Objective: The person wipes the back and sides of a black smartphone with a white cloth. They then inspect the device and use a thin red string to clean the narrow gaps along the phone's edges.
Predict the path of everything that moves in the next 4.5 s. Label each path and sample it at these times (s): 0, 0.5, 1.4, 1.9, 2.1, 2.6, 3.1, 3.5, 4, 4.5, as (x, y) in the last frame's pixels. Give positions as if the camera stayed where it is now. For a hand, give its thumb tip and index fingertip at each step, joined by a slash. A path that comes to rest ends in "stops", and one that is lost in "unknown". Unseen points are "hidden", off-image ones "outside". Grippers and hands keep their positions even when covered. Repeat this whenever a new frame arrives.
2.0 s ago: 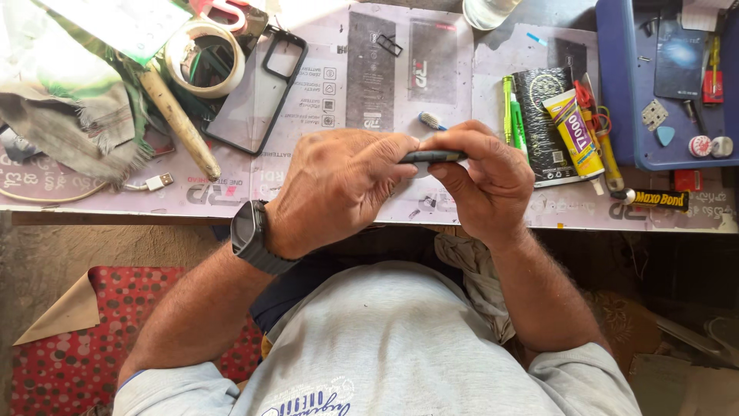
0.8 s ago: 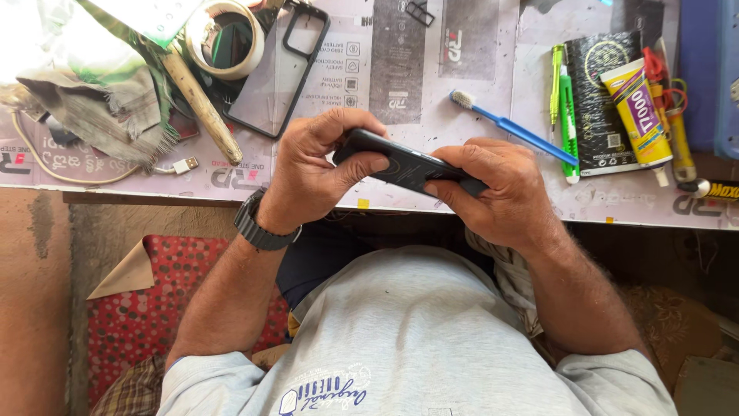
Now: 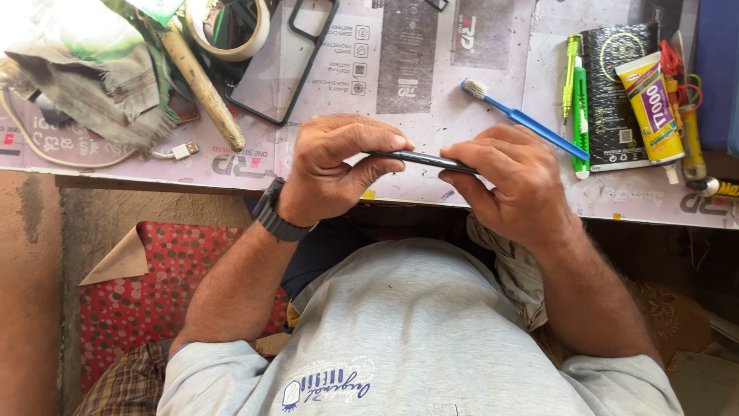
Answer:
black smartphone: (420, 159) (437, 150) (427, 149) (435, 159) (433, 158) (441, 162) (444, 159) (458, 162) (445, 159) (433, 163)
left hand: (405, 167)/(401, 147) (387, 133)/(396, 89) (391, 153)/(391, 137) (422, 170)/(419, 147) (423, 166)/(419, 151) (423, 171)/(419, 154) (434, 171)/(433, 162) (434, 172)/(431, 161) (408, 170)/(403, 151) (389, 174)/(386, 156)
right hand: (436, 172)/(446, 153) (474, 147)/(458, 147) (448, 159)/(457, 142) (430, 169)/(443, 149) (428, 171)/(441, 153) (445, 183)/(456, 153) (445, 175)/(458, 162) (469, 184)/(478, 160) (487, 174)/(492, 161) (484, 176)/(491, 161)

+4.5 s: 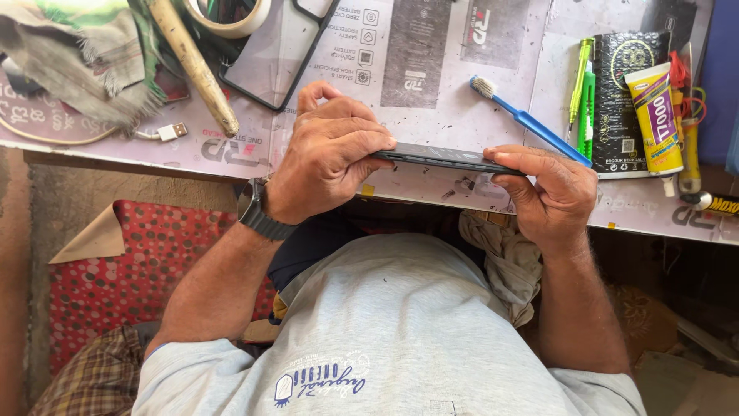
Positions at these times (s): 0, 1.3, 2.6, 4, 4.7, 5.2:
black smartphone: (439, 158) (463, 150) (472, 142) (466, 135) (470, 130) (462, 139)
small black SIM tray: hidden hidden (456, 72) (444, 75) (437, 74) hidden
left hand: (392, 167)/(391, 148) outside (433, 59)/(427, 68) (437, 70)/(426, 85) (448, 88)/(427, 85) (431, 79)/(447, 54)
right hand: (489, 174)/(498, 159) (467, 203)/(488, 117) (468, 177)/(473, 76) (442, 170)/(483, 69) (428, 163)/(502, 67) (437, 174)/(474, 73)

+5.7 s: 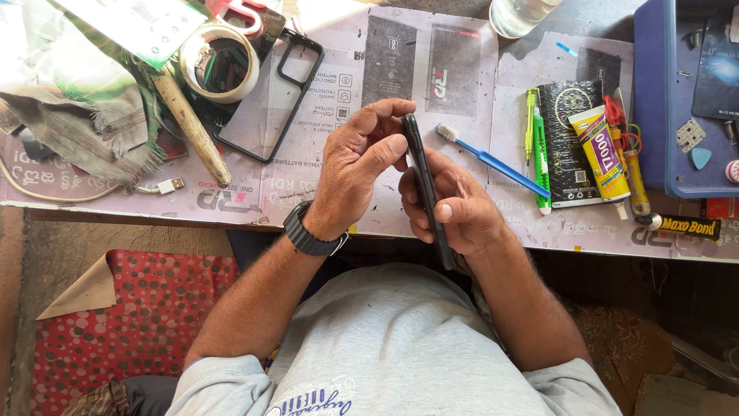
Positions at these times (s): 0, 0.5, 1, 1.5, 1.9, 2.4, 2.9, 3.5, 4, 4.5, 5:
black smartphone: (428, 191) (418, 194) (416, 193) (431, 196) (411, 171) (382, 143) (369, 124) (366, 143) (377, 139) (407, 129) (424, 135)
blue toothbrush: (493, 162) (493, 162) (493, 162) (493, 162) (493, 162) (493, 162) (493, 162) (493, 162) (493, 162) (468, 134) (473, 163)
left hand: (400, 138)/(410, 109) (399, 145)/(404, 116) (395, 143)/(400, 118) (400, 147)/(402, 122) (411, 158)/(403, 102) (372, 122)/(386, 102) (310, 105)/(412, 89) (314, 117)/(381, 105) (369, 123)/(398, 89) (404, 102)/(441, 91) (430, 126)/(440, 90)
right hand: (441, 210)/(398, 154) (428, 214)/(395, 144) (426, 213)/(391, 143) (453, 207)/(397, 183) (410, 190)/(417, 119) (409, 176)/(402, 167) (329, 257)/(353, 149) (377, 213)/(392, 156) (428, 184)/(431, 163) (460, 146)/(463, 130) (633, 143)/(648, 136)

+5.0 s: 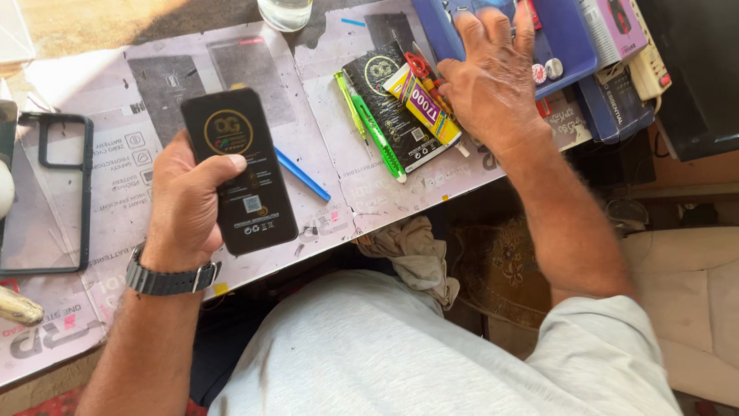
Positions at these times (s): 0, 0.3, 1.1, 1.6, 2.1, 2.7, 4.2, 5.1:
black smartphone: (239, 171) (247, 175) (172, 191) (190, 204) (230, 208) (226, 212) (217, 198) (190, 165)
blue toothbrush: (294, 170) (294, 170) (253, 153) (302, 118) stops
thin red string (rubber band): hidden hidden (254, 187) (276, 191) (234, 169) (226, 182) (252, 219) (279, 180)
white cloth: (410, 254) (410, 254) (410, 254) (410, 254) (410, 254) (275, 286) hidden hidden
left hand: (238, 161)/(232, 121) (243, 169)/(206, 102) (157, 177)/(142, 156) (178, 194)/(189, 185) (224, 181)/(232, 175) (231, 185)/(229, 188) (241, 197)/(238, 191) (178, 142)/(147, 119)
right hand: (440, 90)/(448, 79) (446, 95)/(454, 93) (268, 176)/(265, 175) (289, 188)/(288, 175) (385, 291)/(387, 254) (241, 246)/(233, 240) (257, 241)/(268, 248) (271, 198)/(268, 184)

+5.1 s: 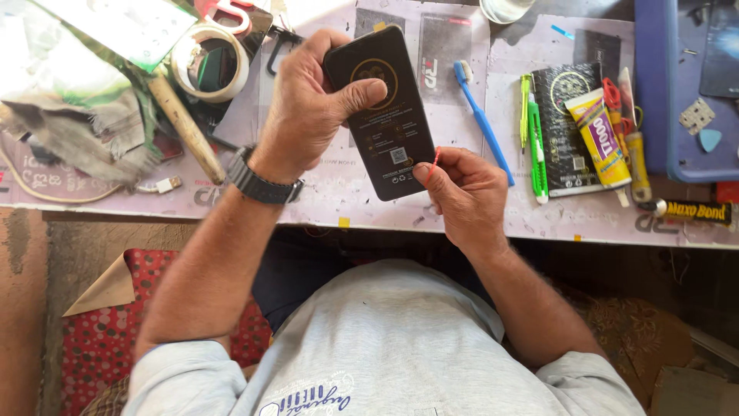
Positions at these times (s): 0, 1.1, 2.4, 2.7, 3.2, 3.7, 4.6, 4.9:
black smartphone: (381, 113) (398, 144) (394, 70) (379, 42) (363, 26) (376, 25) (449, 245) (448, 240)
thin red string (rubber band): (436, 157) (451, 114) (414, 69) (420, 79) (419, 95) (419, 102) (459, 229) (466, 233)
left hand: (383, 89)/(368, 59) (408, 127)/(400, 99) (393, 49)/outside outside outside outside (456, 321)/(465, 311) (453, 312)/(477, 319)
right hand: (423, 170)/(424, 156) (422, 149)/(440, 92) (438, 150)/(444, 170) (453, 245)/(485, 235) (471, 274)/(487, 260) (540, 289)/(540, 272) (586, 190)/(485, 139) (485, 192)/(468, 123)

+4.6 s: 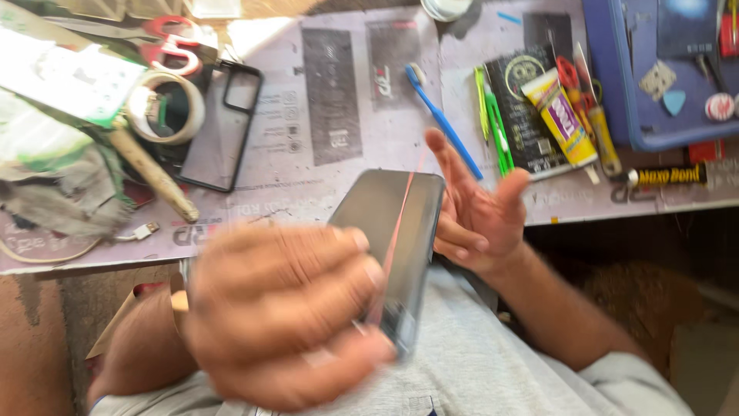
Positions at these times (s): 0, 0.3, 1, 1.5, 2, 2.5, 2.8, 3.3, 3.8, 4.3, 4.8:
black smartphone: (387, 254) (397, 246) (380, 259) (375, 262) (376, 262) (372, 264) (370, 264) (316, 147) (350, 205) (373, 208) (354, 140)
thin red string (rubber band): (395, 237) (415, 236) (400, 242) (396, 243) (396, 254) (398, 248) (394, 266) (423, 233) (428, 188) (389, 185) (371, 111)
left hand: (367, 338)/(369, 328) (402, 319)/(423, 323) (376, 220)/(396, 200) (379, 218)/(385, 189) (385, 217)/(409, 191) (376, 213)/(380, 187) (402, 218)/(411, 201) (246, 87)/(249, 78) (342, 135)/(346, 121) (386, 168)/(383, 148) (326, 62)/(317, 52)
right hand: (532, 174)/(430, 136) (432, 191)/(413, 123) (412, 221)/(411, 141) (409, 227)/(405, 147) (406, 227)/(401, 145) (403, 228)/(397, 150) (401, 235)/(392, 171) (410, 263)/(413, 252) (433, 189)/(408, 171) (383, 223)/(372, 185) (423, 186)/(432, 198)

